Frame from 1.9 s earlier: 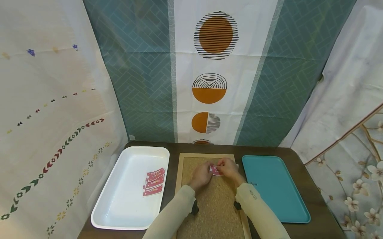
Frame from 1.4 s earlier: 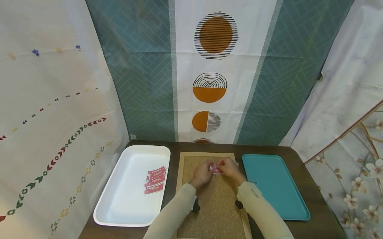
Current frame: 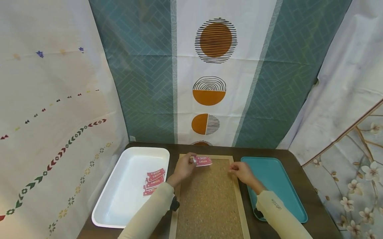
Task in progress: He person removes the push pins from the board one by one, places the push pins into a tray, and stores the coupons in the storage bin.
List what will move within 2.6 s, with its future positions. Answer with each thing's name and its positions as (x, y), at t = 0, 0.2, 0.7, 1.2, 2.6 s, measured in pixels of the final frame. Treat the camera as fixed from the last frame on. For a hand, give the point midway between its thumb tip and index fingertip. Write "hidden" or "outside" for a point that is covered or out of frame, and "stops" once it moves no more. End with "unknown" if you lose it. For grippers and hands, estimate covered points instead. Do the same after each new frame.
pink paper coupon: (203, 161) (200, 161) (185, 158) (179, 158) (157, 170)
small push pin: (229, 171) (231, 171) (243, 173) (250, 175) (254, 182)
left hand: (194, 160) (192, 160) (177, 158) (171, 157) (148, 172)
right hand: (227, 171) (230, 171) (241, 173) (248, 175) (253, 181)

